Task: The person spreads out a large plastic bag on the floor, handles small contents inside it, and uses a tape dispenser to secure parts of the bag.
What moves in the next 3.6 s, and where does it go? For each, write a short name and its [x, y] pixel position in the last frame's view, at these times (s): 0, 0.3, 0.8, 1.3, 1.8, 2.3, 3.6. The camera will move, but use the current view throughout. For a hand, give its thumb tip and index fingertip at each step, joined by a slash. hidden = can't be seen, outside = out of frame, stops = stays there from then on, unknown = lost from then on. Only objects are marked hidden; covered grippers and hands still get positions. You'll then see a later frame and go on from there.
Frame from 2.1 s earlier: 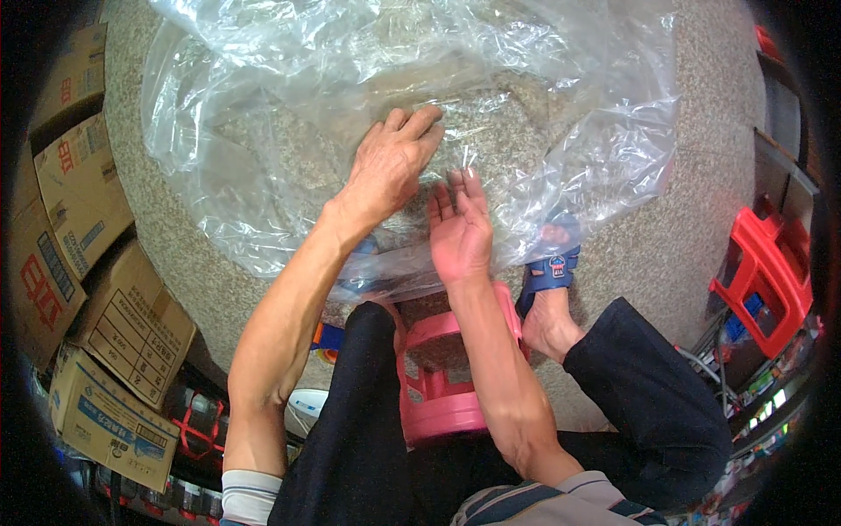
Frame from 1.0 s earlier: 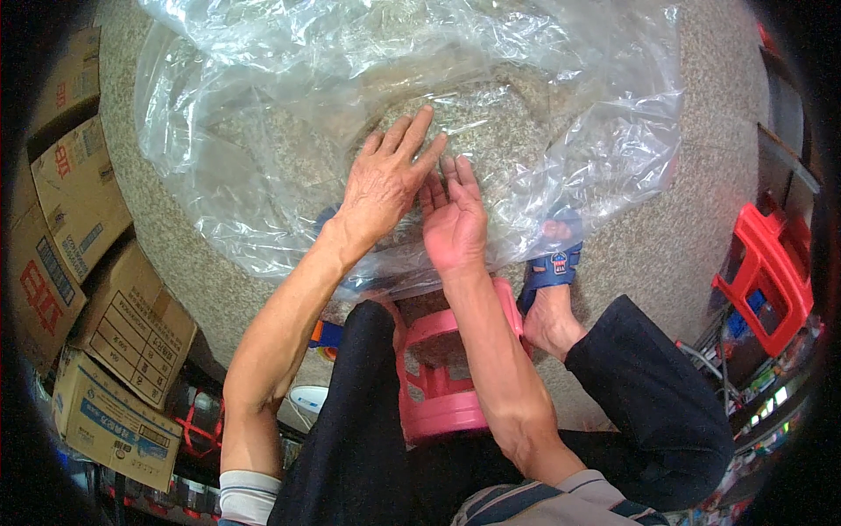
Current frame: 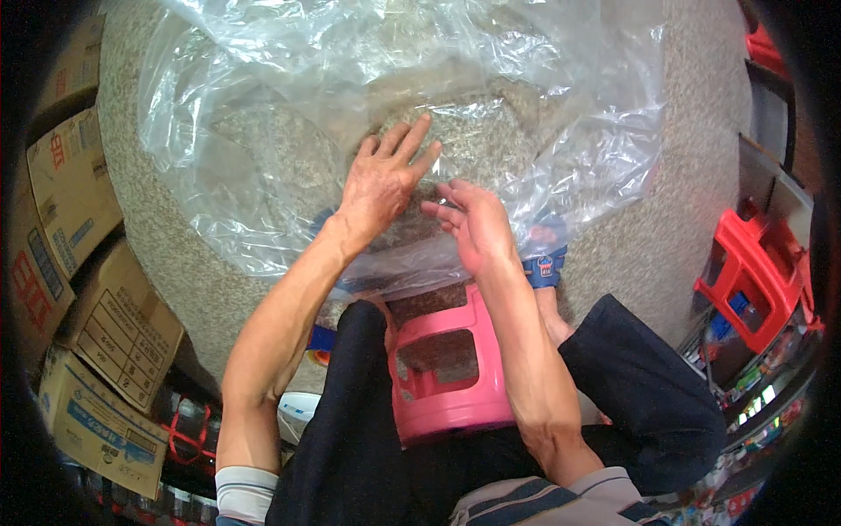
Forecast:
large clear plastic bag: [405, 105] [400, 106] [400, 99] [401, 93] [403, 80] [408, 77] [377, 155]
left hand: [403, 176]/[434, 146] [405, 175]/[435, 145] [423, 206]/[444, 166] [424, 222]/[441, 184] [423, 221]/[439, 182] [421, 221]/[441, 183] [433, 446]/[443, 434]
right hand: [455, 186]/[452, 178] [453, 193]/[456, 154] [458, 210]/[458, 163] [460, 210]/[456, 164] [461, 213]/[467, 169] unknown

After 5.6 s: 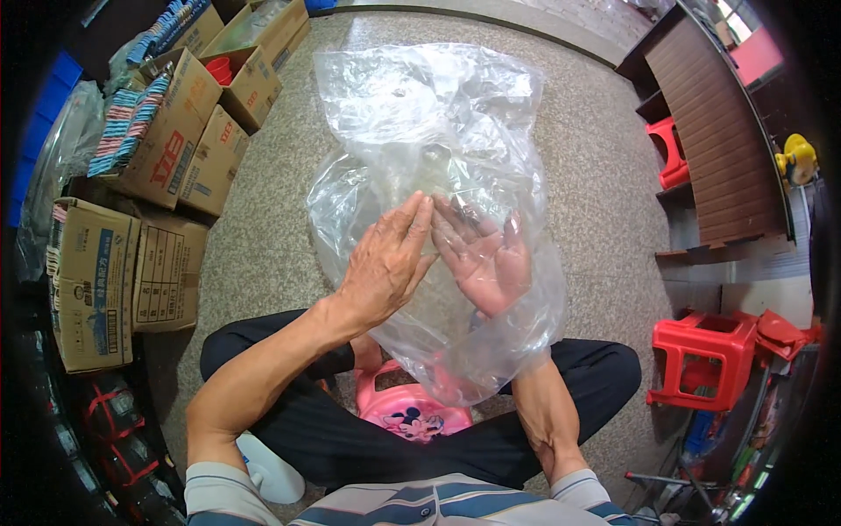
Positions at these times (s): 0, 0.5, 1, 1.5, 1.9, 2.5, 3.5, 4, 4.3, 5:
large clear plastic bag: [434, 197] [433, 196] [429, 194] [427, 190] [428, 190] [427, 192] [439, 195] [446, 196] [452, 198] [456, 204]
left hand: [423, 258]/[427, 202] [443, 266]/[456, 209] [428, 221]/[422, 202] [423, 212]/[419, 227] [423, 206]/[412, 223] [427, 204]/[413, 222] [414, 242]/[394, 249] [426, 250]/[416, 256] [412, 250]/[406, 257] [402, 238]/[394, 246]
right hand: [511, 209]/[458, 196] [510, 211]/[451, 202] [518, 212]/[467, 209] [514, 214]/[458, 215] [527, 212]/[474, 210] [533, 213]/[492, 205] [544, 226]/[517, 203] [535, 233]/[502, 206] [544, 230]/[501, 202] [556, 221]/[510, 196]

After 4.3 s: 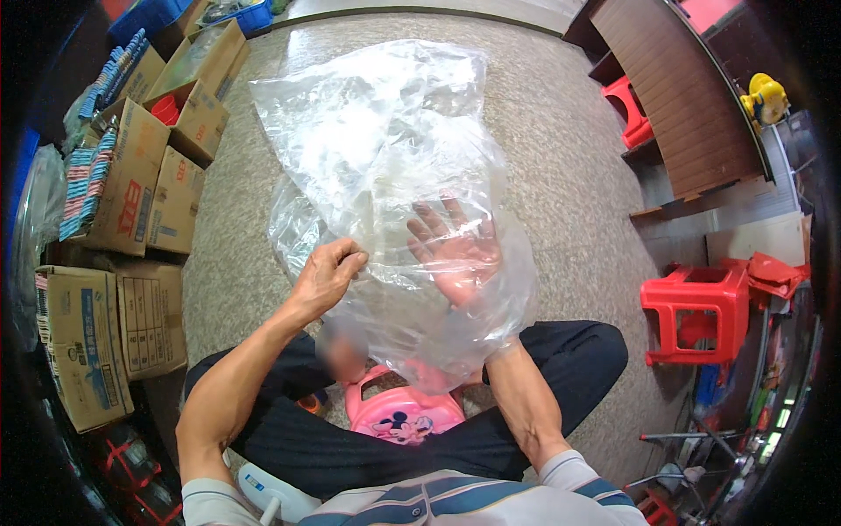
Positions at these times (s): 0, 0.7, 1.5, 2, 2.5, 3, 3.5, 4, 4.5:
left hand: [364, 259]/[362, 266] [352, 249]/[348, 257] [338, 275]/[331, 280] [341, 291]/[333, 291] [351, 315]/[348, 310] [352, 323]/[351, 319] [378, 300]/[372, 286] [391, 313]/[382, 313] [397, 299]/[386, 284]
right hand: [493, 216]/[446, 195] [505, 205]/[453, 188] [528, 213]/[494, 188] [530, 215]/[499, 191] [510, 240]/[488, 226] [479, 266]/[483, 251] [473, 278]/[475, 254] [492, 287]/[505, 260] [513, 280]/[486, 282]

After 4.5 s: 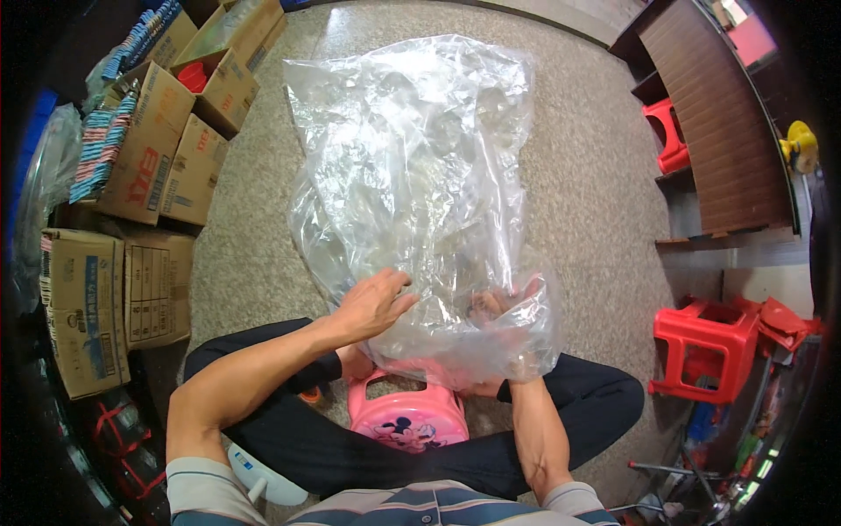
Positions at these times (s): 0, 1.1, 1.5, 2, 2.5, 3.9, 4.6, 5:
large clear plastic bag: [415, 200] [409, 207] [406, 208] [424, 209] [438, 206] [459, 217] [454, 220] [449, 222]
left hand: [415, 303]/[404, 285] [448, 321]/[439, 318] [446, 325]/[432, 324] [445, 331]/[430, 329] [409, 349]/[398, 341] [452, 361]/[462, 351] [426, 341]/[436, 335] [421, 362]/[434, 345]
right hand: [535, 297]/[507, 296] [484, 323]/[479, 300] [511, 311]/[501, 291] [544, 282]/[533, 258] [536, 261]/[522, 236] [539, 254]/[519, 234] [539, 250]/[504, 212] [531, 235]/[517, 222]

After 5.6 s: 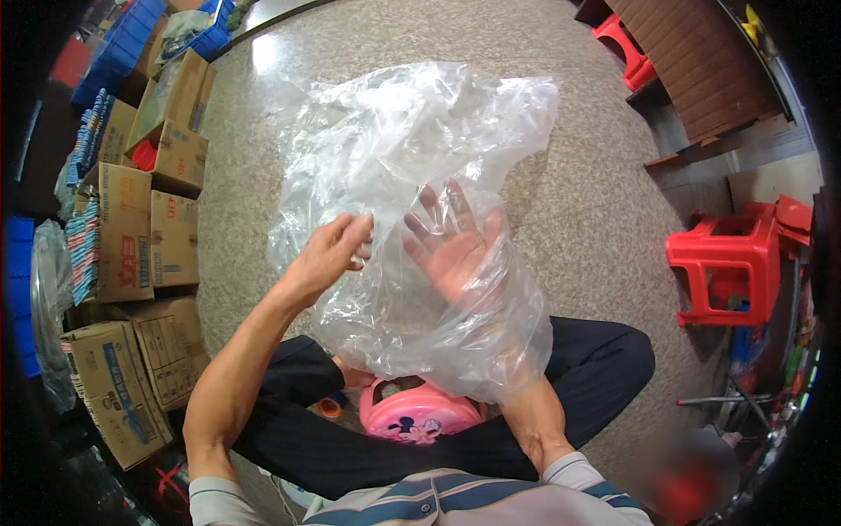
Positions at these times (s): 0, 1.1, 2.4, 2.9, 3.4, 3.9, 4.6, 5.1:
large clear plastic bag: [410, 221] [393, 227] [399, 226] [399, 229] [402, 228] [396, 228] [394, 183] [338, 50]
left hand: [368, 221]/[373, 240] [321, 206]/[330, 213] [326, 216]/[331, 225] [374, 252]/[389, 275] [373, 251]/[382, 260] [348, 258]/[353, 252] [301, 108]/[303, 120] [157, 54]/[158, 66]
right hand: [498, 208]/[451, 183] [519, 220]/[488, 190] [533, 211]/[489, 179] [536, 210]/[487, 179] [535, 210]/[489, 176] [501, 215]/[465, 189] [512, 118]/[472, 101] [503, 52]/[456, 39]

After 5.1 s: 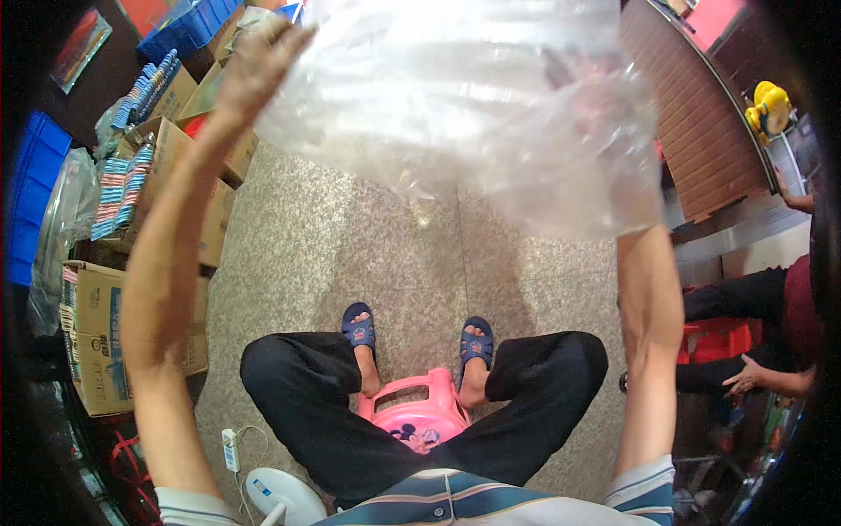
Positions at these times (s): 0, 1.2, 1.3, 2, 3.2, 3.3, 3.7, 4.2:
large clear plastic bag: [460, 92] [432, 207] [430, 209] [425, 231] [409, 215] [408, 213] [413, 222] [417, 231]
left hand: [303, 34]/[297, 45] [425, 224]/[443, 207] [424, 225]/[441, 209] [419, 310]/[424, 287] [441, 311]/[474, 264] [435, 306]/[463, 266] [446, 327]/[460, 294] [444, 315]/[455, 285]
right hand: [575, 124]/[538, 105] [493, 282]/[473, 285] [488, 292]/[469, 295] [522, 294]/[523, 284] [498, 272]/[483, 272] [495, 270]/[480, 270] [502, 256]/[489, 254] [501, 274]/[489, 273]

